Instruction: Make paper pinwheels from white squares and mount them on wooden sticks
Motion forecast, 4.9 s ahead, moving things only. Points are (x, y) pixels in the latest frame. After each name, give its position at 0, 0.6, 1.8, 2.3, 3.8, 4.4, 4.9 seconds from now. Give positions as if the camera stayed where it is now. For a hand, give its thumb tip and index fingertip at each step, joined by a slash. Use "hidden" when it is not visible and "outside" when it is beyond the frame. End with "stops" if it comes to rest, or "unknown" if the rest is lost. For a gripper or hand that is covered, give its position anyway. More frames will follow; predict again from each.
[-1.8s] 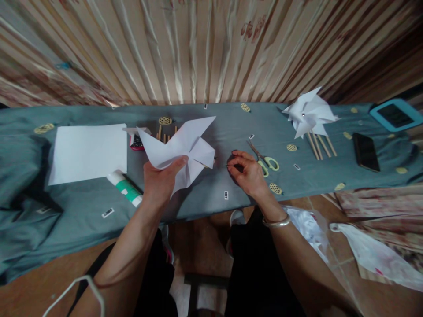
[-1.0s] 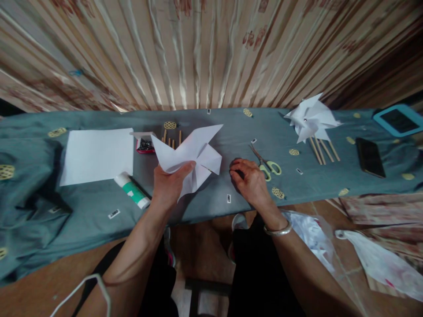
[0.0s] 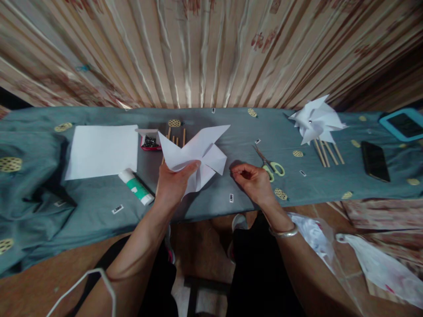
white paper pinwheel: (197, 158) (195, 157) (215, 166) (214, 167) stops
left hand: (200, 161)/(192, 154) (199, 161)/(192, 156) (219, 169)/(212, 165) (219, 171)/(214, 165) (221, 174)/(214, 167) (220, 174)/(213, 167) (223, 175)/(216, 168)
right hand: (233, 173)/(230, 172) (237, 173)/(233, 174) (223, 175)/(222, 176) stops

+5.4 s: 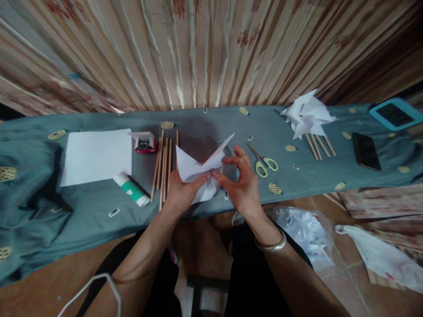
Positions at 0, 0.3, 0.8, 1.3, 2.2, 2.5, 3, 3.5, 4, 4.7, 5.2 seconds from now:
white paper pinwheel: (206, 169) (208, 173) (210, 176) (209, 176) (208, 174) (208, 174) (208, 175) (208, 175) (228, 166) (224, 178) (223, 180)
wooden stick: (177, 141) (177, 141) (177, 141) (177, 141) (177, 141) (177, 141) (177, 141) (177, 141) (177, 141) (180, 146) (206, 147)
small metal thumbtack: (212, 173) (215, 176) (215, 178) (214, 177) (212, 177) (212, 176) (213, 177) (211, 179) (231, 168) (229, 181) (228, 183)
left hand: (211, 173)/(203, 166) (215, 177)/(207, 170) (215, 179)/(209, 174) (213, 178)/(208, 173) (212, 178)/(205, 173) (212, 177)/(205, 174) (212, 177)/(205, 174) (212, 179)/(205, 173) (181, 158)/(184, 147) (179, 151)/(180, 138) (208, 155)/(204, 151)
right hand: (213, 172)/(221, 162) (215, 177)/(234, 141) (215, 180)/(224, 148) (214, 177)/(223, 151) (212, 178)/(219, 154) (212, 178)/(219, 155) (213, 179)/(219, 156) (212, 180)/(217, 159) (231, 168)/(237, 155) (230, 180)/(235, 160) (231, 185)/(237, 160)

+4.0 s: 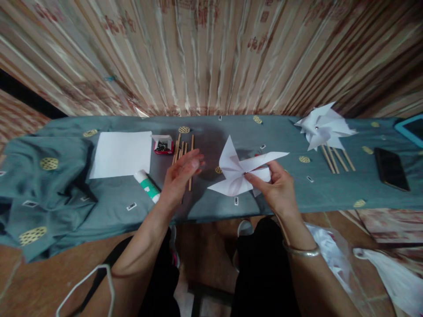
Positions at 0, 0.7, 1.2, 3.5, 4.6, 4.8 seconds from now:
white paper pinwheel: (241, 172) (237, 183) (237, 184) (257, 202) (239, 176) (234, 180)
wooden stick: (192, 150) (197, 149) (228, 150) (259, 181) hidden hidden
small metal thumbtack: (244, 173) (242, 186) (242, 188) hidden (243, 178) (239, 179)
left hand: (198, 161)/(200, 150) (194, 154)/(196, 142) (223, 160)/(218, 155) (236, 196)/(229, 200) (229, 195)/(223, 201) (224, 201)/(220, 207)
right hand: (244, 174)/(251, 162) (243, 186)/(248, 167) (245, 190)/(251, 166) (257, 204)/(273, 167) (247, 179)/(249, 175) (241, 181)/(243, 176)

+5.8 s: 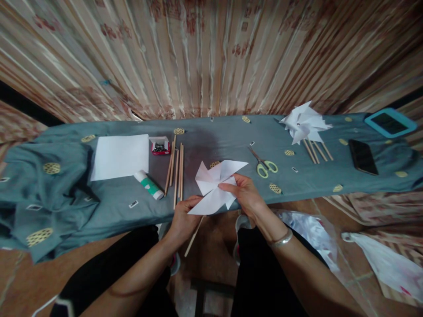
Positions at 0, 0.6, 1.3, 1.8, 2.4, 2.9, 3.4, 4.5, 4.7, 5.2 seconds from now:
white paper pinwheel: (217, 186) (213, 192) (209, 196) stops
wooden stick: (196, 232) (200, 240) (201, 247) (201, 245) (201, 244) (203, 244) (201, 243) (200, 251) (201, 251) (202, 248)
left hand: (211, 210)/(212, 210) (210, 217)/(208, 217) (210, 221)/(206, 224) (212, 219)/(207, 223) (213, 220)/(209, 218) (214, 219)/(208, 217) (213, 218)/(207, 217) (211, 223)/(214, 224) stops
right hand: (217, 186)/(220, 182) (215, 192)/(216, 187) (211, 196)/(213, 194) stops

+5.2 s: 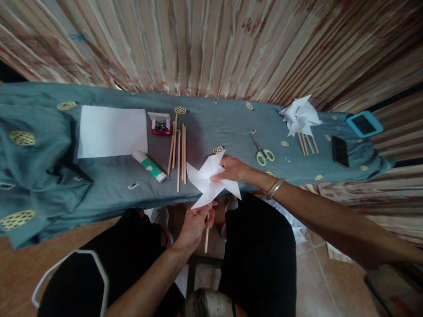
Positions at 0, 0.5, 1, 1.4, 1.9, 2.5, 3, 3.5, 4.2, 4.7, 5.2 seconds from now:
white paper pinwheel: (210, 179) (209, 179) (211, 178) (216, 175) (218, 176) (216, 177) (217, 176) (217, 177) (217, 177) (218, 176) (222, 161)
wooden stick: (208, 226) (206, 229) (204, 227) (212, 223) (215, 222) (216, 220) (217, 220) (218, 222) (218, 222) (218, 221) (219, 207)
small metal thumbtack: hidden hidden hidden (218, 173) (220, 175) hidden hidden hidden hidden hidden (226, 160)
left hand: (216, 201)/(217, 206) (215, 200)/(217, 206) (215, 201)/(216, 204) (222, 200)/(223, 202) (224, 199)/(224, 204) (224, 198)/(223, 208) (224, 199)/(224, 206) (225, 199)/(223, 207) (226, 198)/(223, 206) (225, 198)/(223, 207) (229, 193)/(227, 198)
right hand: (212, 180)/(214, 177) (211, 182)/(212, 177) (211, 180)/(214, 179) (216, 172)/(224, 174) (222, 172)/(233, 169) (217, 174)/(232, 169) (217, 176)/(229, 168) (218, 177)/(229, 169) (218, 175)/(227, 169) (218, 176)/(231, 169) (232, 155)/(238, 157)

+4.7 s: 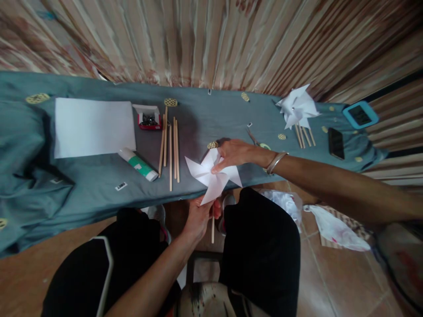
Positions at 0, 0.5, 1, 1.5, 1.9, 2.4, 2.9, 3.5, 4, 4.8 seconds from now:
white paper pinwheel: (212, 173) (216, 157) (234, 89) (238, 91) (230, 96) (239, 114) (232, 106) (237, 109) (246, 121) (243, 115)
wooden stick: (213, 219) (214, 205) (228, 156) (229, 150) (219, 152) (217, 162) (218, 148) (218, 156) (220, 166) (218, 162)
small metal thumbtack: hidden (220, 156) (238, 90) (241, 92) (232, 96) (240, 114) (235, 107) (240, 110) (249, 120) (245, 114)
left hand: (220, 195)/(218, 204) (223, 190)/(222, 195) (235, 136)/(235, 137) (235, 144)/(229, 137) (224, 147)/(220, 142) (223, 155)/(221, 151) (222, 151)/(218, 147) (225, 151)/(220, 148) (230, 157)/(227, 157) (227, 154)/(224, 152)
right hand: (213, 172)/(226, 164) (227, 150)/(233, 151) (242, 150)/(231, 157) (225, 157)/(222, 161) (253, 137)/(246, 140) (258, 134)/(261, 114) (246, 142)/(240, 133) (243, 141)/(237, 141) (270, 127)/(269, 116) (271, 133)/(263, 133)

